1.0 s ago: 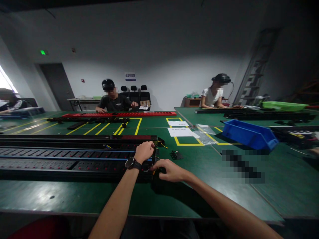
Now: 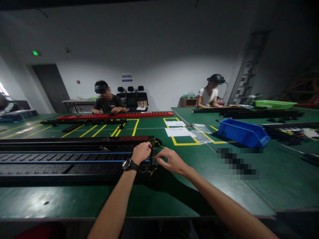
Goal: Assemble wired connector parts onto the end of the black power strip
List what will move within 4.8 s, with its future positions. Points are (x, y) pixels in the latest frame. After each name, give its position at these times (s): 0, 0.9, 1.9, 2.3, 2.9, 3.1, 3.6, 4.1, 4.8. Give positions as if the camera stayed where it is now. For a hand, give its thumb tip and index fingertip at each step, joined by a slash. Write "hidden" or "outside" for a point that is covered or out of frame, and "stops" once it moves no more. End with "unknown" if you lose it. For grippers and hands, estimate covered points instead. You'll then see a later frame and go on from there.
black plastic end cover: (152, 157) hidden (185, 148) (185, 149) (182, 149) (184, 149) (186, 151) stops
left hand: (148, 148)/(151, 148) (150, 156)/(152, 158) (147, 155)/(148, 156) (156, 151)/(157, 152) (147, 146)/(148, 145) (149, 147)/(151, 146) stops
right hand: (159, 159)/(157, 161) (165, 152)/(168, 155) (187, 142)/(189, 146) (187, 145)/(189, 147) (186, 145)/(186, 148) (173, 144)/(173, 143) (168, 140)/(166, 141) (163, 139)/(161, 139) (160, 142)/(162, 144)

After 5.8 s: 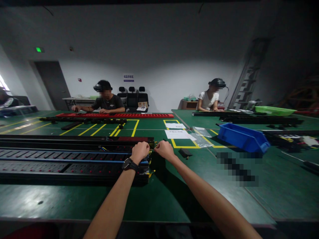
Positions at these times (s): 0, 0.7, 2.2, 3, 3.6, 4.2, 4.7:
small black connector block: (157, 145) (164, 142) stops
left hand: (148, 149)/(149, 149) (148, 147)/(149, 147) (144, 147)/(145, 148) (144, 149)/(145, 149) (144, 149)/(145, 149) (144, 150)/(146, 149) (155, 154)/(155, 155)
right hand: (156, 149)/(158, 150) (177, 148)/(177, 152) (182, 148)/(185, 147) (173, 150)/(171, 151) (165, 164)/(165, 164) (166, 160)/(165, 161) (169, 162)/(164, 160)

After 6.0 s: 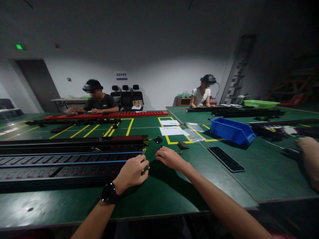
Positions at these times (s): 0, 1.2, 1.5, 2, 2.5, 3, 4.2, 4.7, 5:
right hand: (157, 158)/(157, 159) (158, 160)/(164, 159) (156, 162)/(156, 159) (150, 167)/(150, 169) (150, 168)/(150, 169) (150, 168)/(149, 168) (151, 159)/(150, 158) (146, 165)/(146, 163) (146, 167)/(146, 164)

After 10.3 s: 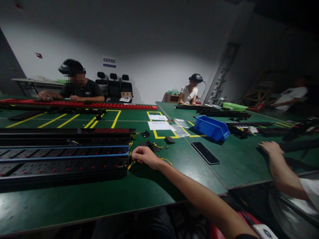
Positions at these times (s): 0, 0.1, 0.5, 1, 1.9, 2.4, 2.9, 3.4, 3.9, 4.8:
right hand: (130, 156)/(133, 156) (130, 156)/(133, 156) (131, 156)/(133, 156) (131, 156)/(134, 155) (132, 159)/(133, 156) (134, 168)/(135, 162) (134, 164)/(135, 163) (134, 163)/(135, 163) (134, 163)/(135, 163) (148, 136)/(143, 144)

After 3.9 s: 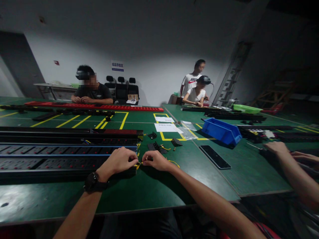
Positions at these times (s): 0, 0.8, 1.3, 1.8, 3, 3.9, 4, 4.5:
black connector with yellow lead: hidden hidden hidden (172, 149) (164, 139) (174, 143) (174, 141) (169, 139)
left hand: (138, 160)/(137, 164) (139, 163)/(141, 164) (139, 163)/(139, 165) (139, 162)/(138, 165) (140, 162)/(136, 167) (144, 164)/(136, 167) stops
right hand: (142, 163)/(143, 164) (155, 137)/(150, 145) (150, 150)/(149, 146) (150, 148)/(149, 145) (160, 140)/(159, 139) (175, 141)/(177, 139) (173, 142)/(175, 140) (167, 141)/(168, 137)

